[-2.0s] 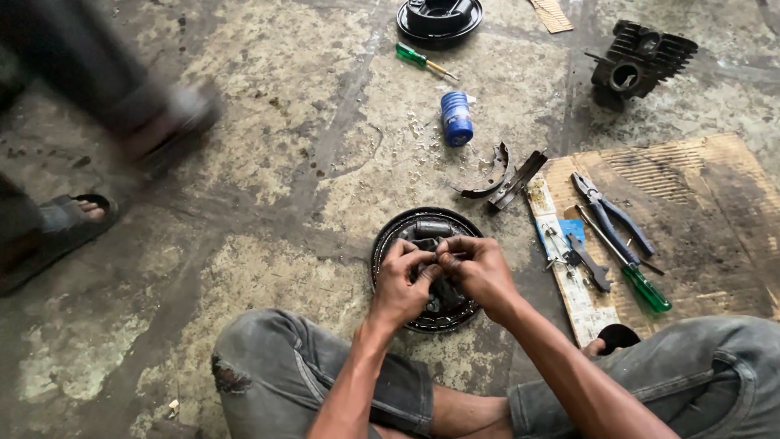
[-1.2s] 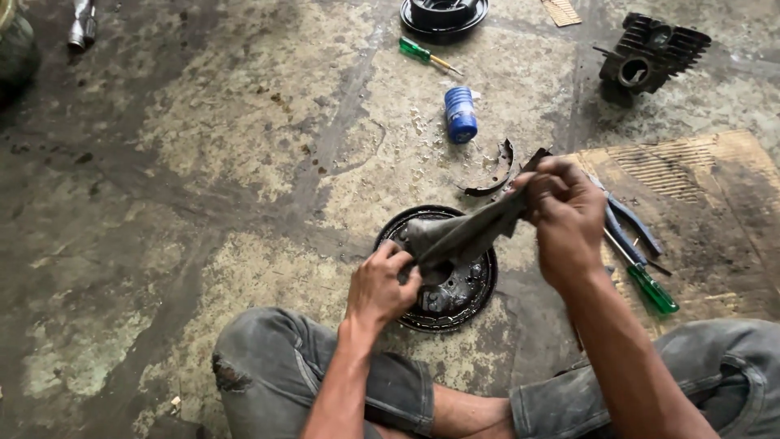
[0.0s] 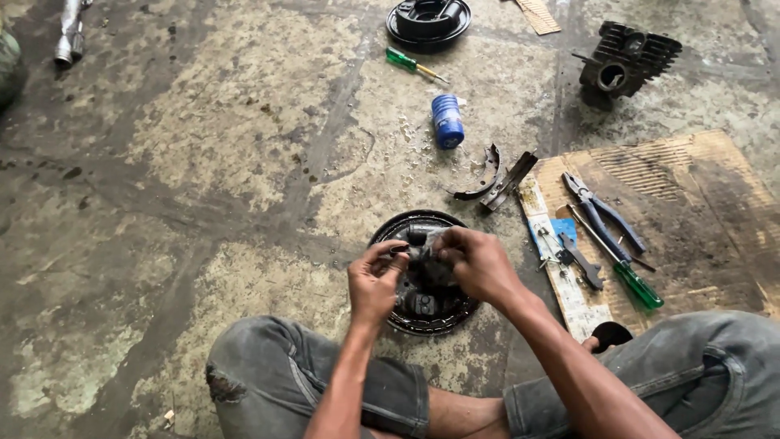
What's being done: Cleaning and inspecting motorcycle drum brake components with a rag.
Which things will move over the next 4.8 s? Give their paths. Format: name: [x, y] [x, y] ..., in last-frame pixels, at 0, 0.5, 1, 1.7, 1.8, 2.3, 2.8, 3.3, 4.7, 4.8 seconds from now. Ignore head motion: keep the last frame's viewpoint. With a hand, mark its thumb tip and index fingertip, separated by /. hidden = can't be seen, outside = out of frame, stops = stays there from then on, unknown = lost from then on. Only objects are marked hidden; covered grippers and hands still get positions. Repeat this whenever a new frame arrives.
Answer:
dirty grey rag: [431, 261] [442, 245] [432, 255] [436, 248] [432, 252] [414, 273] [336, 274] [340, 269] [368, 242] [346, 229]
small metal brake part: [400, 250] [411, 260] [423, 271] [421, 261] [421, 259] [419, 252] hidden hidden hidden hidden
left hand: [404, 258]/[405, 249] [425, 277]/[425, 279] [422, 284]/[427, 272] [397, 260]/[396, 253] [419, 282]/[422, 275] [421, 269]/[415, 260] [324, 220]/[345, 203] [329, 227]/[350, 218] [304, 184]/[341, 198] [291, 177]/[324, 193]
right hand: [446, 254]/[438, 255] [427, 268]/[422, 271] [426, 273]/[419, 261] [465, 218]/[457, 203] [443, 239]/[431, 224] [430, 259]/[422, 252] [580, 236]/[568, 218] [548, 238]/[543, 225] [426, 247]/[412, 234] [428, 235]/[412, 236]

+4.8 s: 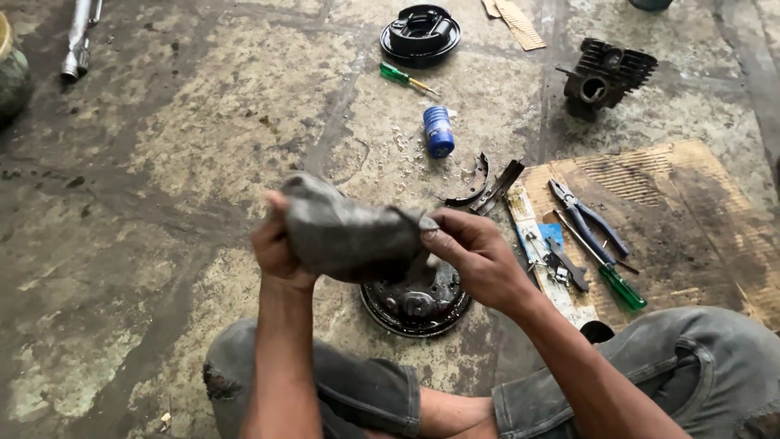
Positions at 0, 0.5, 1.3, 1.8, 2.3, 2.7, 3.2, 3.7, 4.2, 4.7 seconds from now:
dirty grey rag: [347, 234] [397, 206] [407, 262] [382, 261] [382, 285] [390, 267] [392, 275] [389, 272] [412, 257] [396, 260]
curved rusty brake shoe: [500, 187] [500, 187] [500, 187] [512, 185] [519, 184] [493, 187] [433, 218] [375, 249] [360, 251] [362, 237]
left hand: [296, 186]/[327, 201] [327, 204]/[339, 187] [345, 206]/[369, 204] [358, 258]/[380, 254] [382, 251]/[412, 245] [372, 238]/[412, 230] [349, 247]/[404, 243] [360, 239]/[388, 235] [353, 242]/[372, 238] [369, 249]/[385, 245]
right hand: [424, 239]/[410, 241] [453, 203]/[439, 203] [484, 176]/[474, 183] [485, 177]/[476, 172] [478, 211]/[484, 208] [506, 175]/[502, 175] [468, 213]/[460, 211] [432, 276]/[423, 241] [454, 247]/[467, 247] [417, 280]/[418, 255]

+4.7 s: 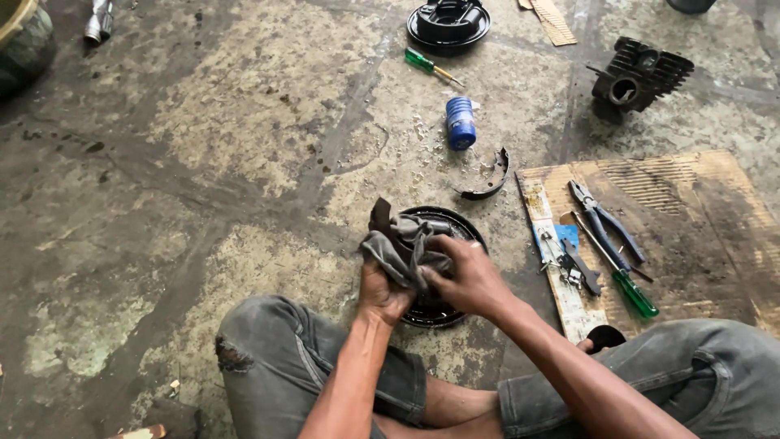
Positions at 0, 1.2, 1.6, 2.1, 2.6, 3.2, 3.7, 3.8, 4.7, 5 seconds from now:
dirty grey rag: [408, 251] [392, 265] [411, 269] [410, 240] [421, 243] [403, 262] [413, 257] [413, 255] [414, 249] [415, 246]
curved rusty brake shoe: [385, 226] [393, 244] [406, 248] [429, 228] [376, 228] [388, 231] [395, 228] [395, 223] [417, 217] [413, 211]
left hand: [382, 238]/[398, 235] [388, 233]/[401, 239] [403, 234]/[411, 242] [424, 236]/[433, 239] [391, 242]/[410, 235] [388, 246]/[402, 251] [416, 269]/[426, 256] [416, 268]/[429, 249] [428, 266]/[439, 254] [425, 261]/[439, 254]
right hand: [429, 274]/[431, 248] [425, 296]/[422, 282] [441, 286]/[437, 276] [448, 278]/[432, 262] [466, 236]/[457, 237] [430, 296]/[424, 266] [445, 265]/[437, 250] [445, 263]/[436, 251] [436, 275]/[439, 249] [455, 256]/[457, 264]

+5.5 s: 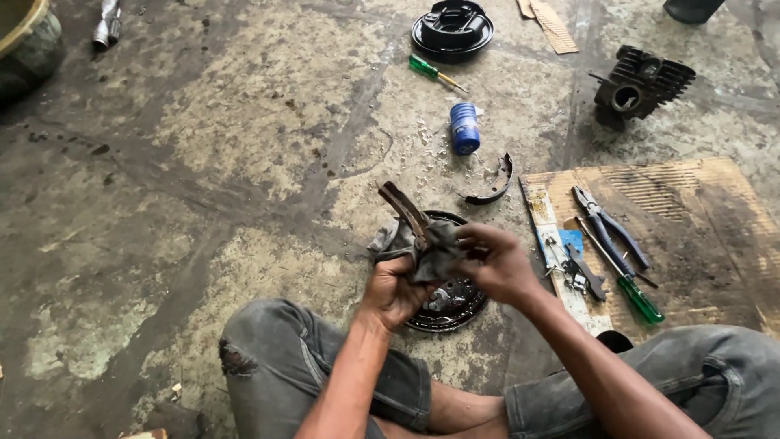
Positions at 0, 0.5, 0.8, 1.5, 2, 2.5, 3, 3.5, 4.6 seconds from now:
dirty grey rag: [420, 254] [408, 252] [406, 252] [409, 259] [406, 262] [414, 270] [435, 260] [419, 271] [430, 245]
curved rusty brake shoe: [409, 219] [422, 223] [444, 231] [428, 231] [424, 234] [423, 235] [422, 249] [430, 239] [476, 246]
left hand: [414, 258]/[429, 242] [419, 257]/[433, 252] [415, 254]/[432, 259] [412, 256]/[425, 255] [410, 257]/[425, 256] [407, 258]/[424, 258] [410, 255]/[424, 251] [415, 255]/[431, 259] [420, 262]/[413, 280]
right hand: [449, 259]/[446, 244] [457, 267]/[447, 269] [436, 285]/[415, 279] [448, 286]/[423, 268] [446, 278]/[423, 268] [450, 271]/[436, 261] [468, 249]/[458, 248] [440, 292]/[431, 261] [490, 243]/[483, 230]

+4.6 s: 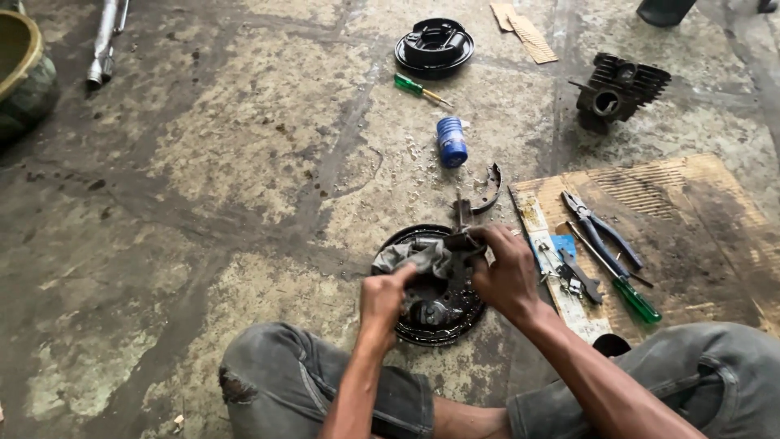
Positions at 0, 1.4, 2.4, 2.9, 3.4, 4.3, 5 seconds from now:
dirty grey rag: [417, 256] [498, 240] [440, 264] [437, 276] [476, 310] [431, 280] [472, 281]
curved rusty brake shoe: [462, 254] [392, 261] [418, 247] [409, 257] [419, 251] [406, 245] [421, 261]
left hand: [410, 274]/[404, 293] [353, 255]/[357, 251] [409, 247]/[403, 241] [390, 243]/[391, 240] [393, 227]/[399, 225] [389, 232]/[392, 232] [378, 227]/[388, 231]
right hand: [475, 250]/[467, 237] [553, 193]/[547, 184] [440, 249]/[432, 239] [443, 262]/[432, 259] [461, 248]/[446, 252] [434, 255]/[424, 257] [492, 216]/[482, 221]

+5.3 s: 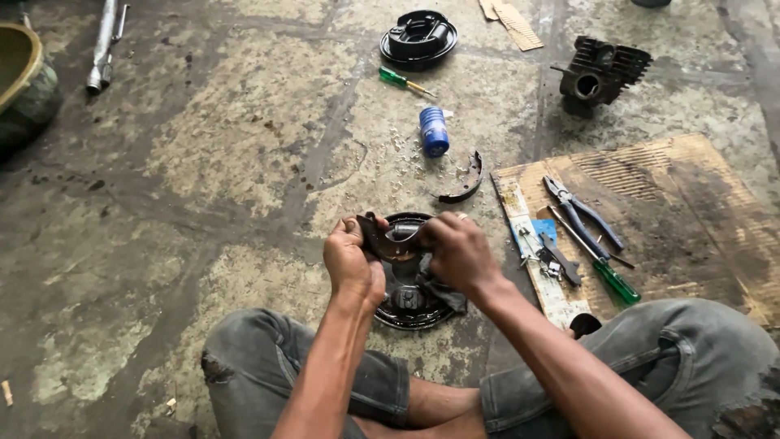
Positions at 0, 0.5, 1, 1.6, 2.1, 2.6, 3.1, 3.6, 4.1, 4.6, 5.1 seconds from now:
dirty grey rag: [439, 287] [441, 291] [406, 268] [409, 268] [411, 267] [419, 266] [409, 268] [415, 264] [412, 255] [399, 253] [414, 261]
curved rusty brake shoe: [390, 246] [385, 250] [383, 245] [383, 250] [379, 257] [378, 259] [375, 260] [382, 255] [395, 247] [376, 252] [392, 247]
left hand: [360, 233]/[357, 225] [353, 223]/[358, 219] [361, 225]/[364, 218] [353, 222]/[363, 217] [344, 229]/[351, 222] [346, 236]/[346, 227] [344, 241]/[347, 231] [353, 236]/[348, 227] [381, 245]/[378, 241] [364, 250]/[356, 238] [381, 250]/[388, 246]
right hand: [435, 232]/[423, 239] [419, 241]/[414, 247] [413, 251]/[406, 251] [420, 248]/[414, 249] [418, 243]/[410, 249] [425, 254]/[413, 253] [419, 255]/[402, 250] [422, 254]/[410, 249] [411, 220]/[401, 218] [416, 255]/[402, 252] [415, 232]/[408, 219]

